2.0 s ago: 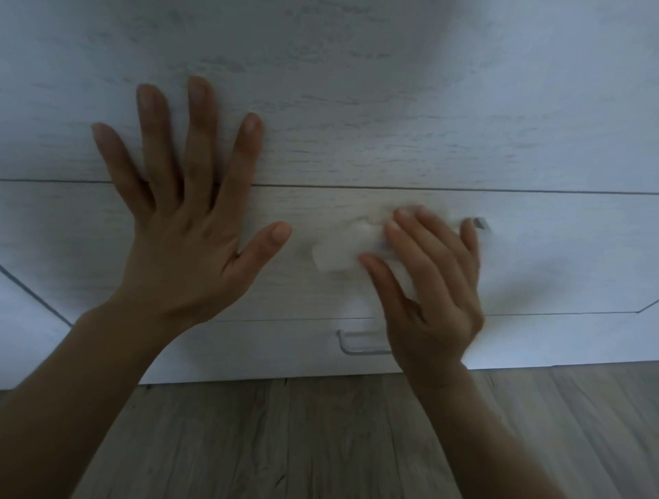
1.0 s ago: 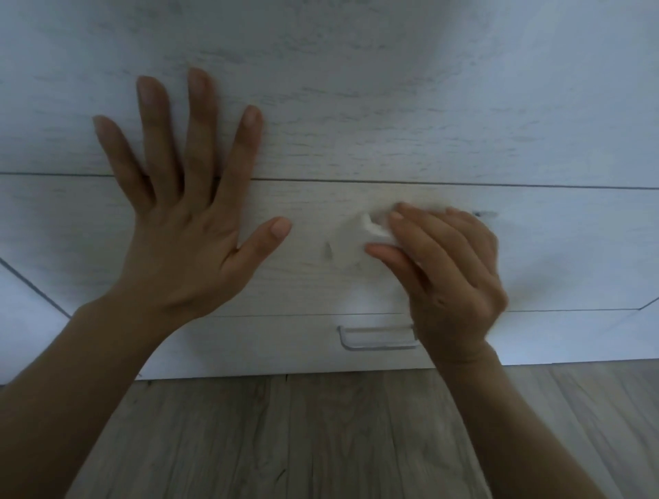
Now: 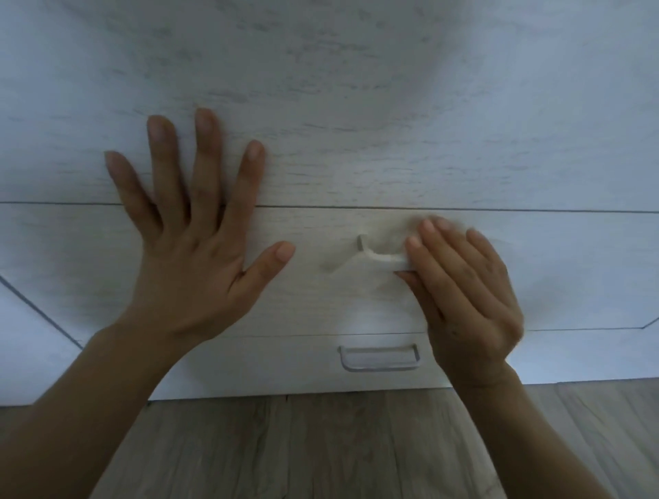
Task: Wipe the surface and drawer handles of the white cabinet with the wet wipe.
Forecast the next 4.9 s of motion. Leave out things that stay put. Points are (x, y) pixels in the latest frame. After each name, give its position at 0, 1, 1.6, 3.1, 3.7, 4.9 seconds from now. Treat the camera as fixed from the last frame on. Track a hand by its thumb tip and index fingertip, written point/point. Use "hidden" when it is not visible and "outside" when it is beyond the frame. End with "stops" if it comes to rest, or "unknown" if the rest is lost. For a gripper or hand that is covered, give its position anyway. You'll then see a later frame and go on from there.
white wet wipe: (383, 262) (348, 272) (383, 268) (351, 363) (393, 348) (343, 376)
left hand: (289, 229)/(251, 129) (286, 223)/(244, 124) (284, 225)/(239, 125) (284, 319)/(263, 262) (278, 311)/(250, 253) (282, 315)/(256, 256)
right hand: (406, 254)/(416, 233) (370, 253)/(373, 229) (409, 254)/(416, 232) (363, 371)/(362, 351) (353, 362)/(334, 350) (349, 362)/(348, 349)

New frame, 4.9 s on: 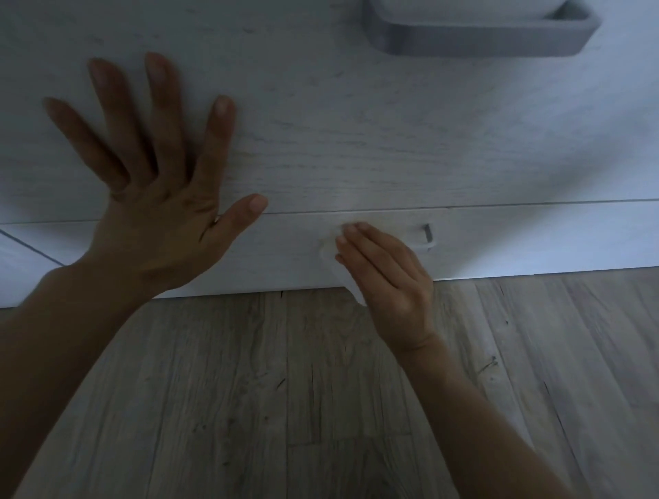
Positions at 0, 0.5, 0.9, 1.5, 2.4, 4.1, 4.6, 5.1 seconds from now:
white wet wipe: (340, 262) (326, 245) (333, 249) (326, 250) (375, 249) hidden hidden hidden
right hand: (347, 247)/(345, 231) (341, 249)/(344, 232) (351, 249)/(351, 237) (344, 248)/(343, 233) (394, 246)/(401, 229) unknown

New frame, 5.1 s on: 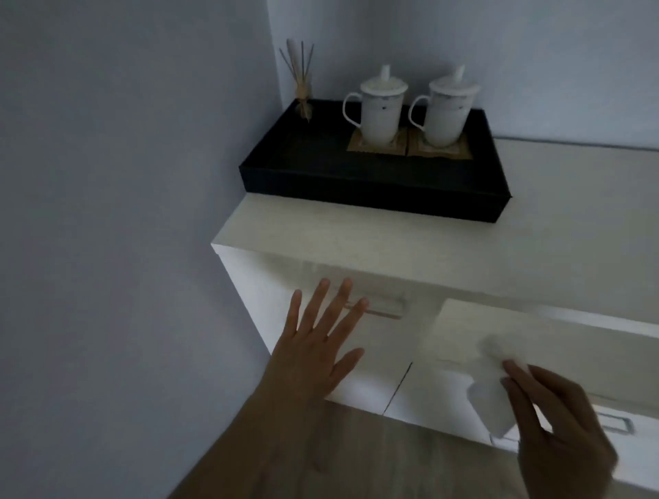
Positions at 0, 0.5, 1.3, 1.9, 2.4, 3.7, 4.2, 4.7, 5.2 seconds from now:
white wet wipe: hidden (372, 303) (338, 290) (380, 311) (351, 300) (346, 297) (347, 307) (364, 300) (343, 295)

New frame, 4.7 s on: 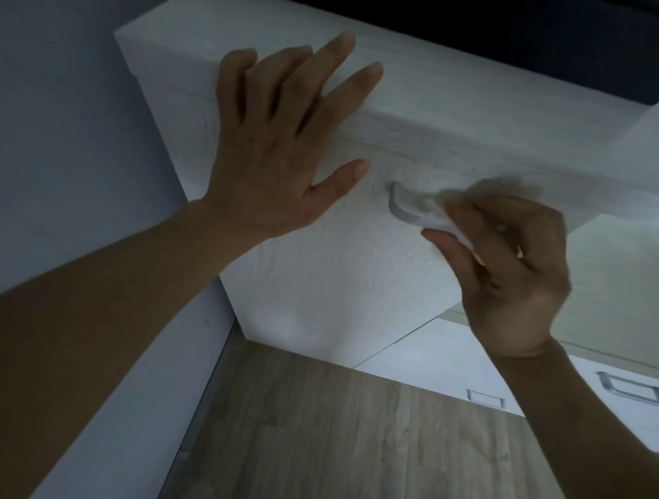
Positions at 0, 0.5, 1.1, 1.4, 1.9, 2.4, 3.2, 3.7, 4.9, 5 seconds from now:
white wet wipe: (438, 209) (399, 197) (413, 206) (389, 205) (422, 214) (409, 201) (389, 195) (425, 203) hidden hidden
left hand: (364, 143)/(353, 54) (363, 144)/(356, 55) (363, 141)/(352, 57) (365, 131)/(350, 54) (364, 131)/(346, 54) (363, 139)/(352, 53) (365, 149)/(358, 58) (366, 151)/(361, 63) outside unknown
right hand: (436, 215)/(455, 193) (403, 217)/(403, 197) (417, 220)/(432, 198) (398, 208)/(412, 183) (432, 223)/(446, 201) (420, 217)/(426, 198) (408, 216)/(405, 192) (434, 231)/(441, 205) unknown

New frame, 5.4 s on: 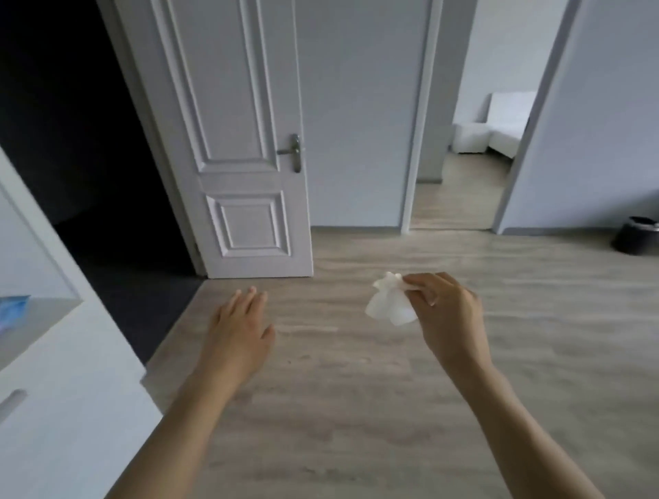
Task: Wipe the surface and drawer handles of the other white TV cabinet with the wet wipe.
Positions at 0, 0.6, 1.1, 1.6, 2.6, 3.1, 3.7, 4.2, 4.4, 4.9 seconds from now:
white wet wipe: (392, 298) (620, 192) outside outside outside outside outside outside outside outside
left hand: (273, 312)/(261, 277) (544, 193)/(545, 180) (652, 157)/(651, 149) outside outside outside outside outside stops
right hand: (411, 293)/(402, 280) (635, 192)/(635, 186) outside outside outside outside outside outside outside outside

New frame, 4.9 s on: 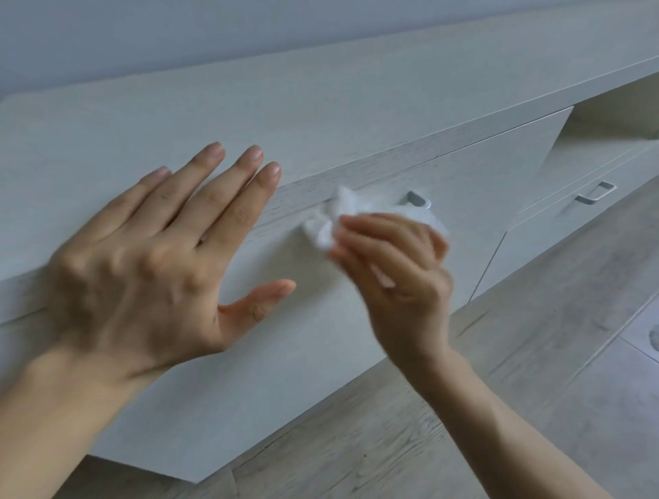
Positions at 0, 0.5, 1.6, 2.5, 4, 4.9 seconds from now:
white wet wipe: (345, 216) (342, 231) (362, 220) (356, 244) (355, 226) (365, 217)
right hand: (339, 243)/(338, 240) (350, 244)/(359, 226) (334, 241)/(352, 216) (346, 239)/(370, 213) (327, 228)/(352, 197) (323, 230)/(356, 197)

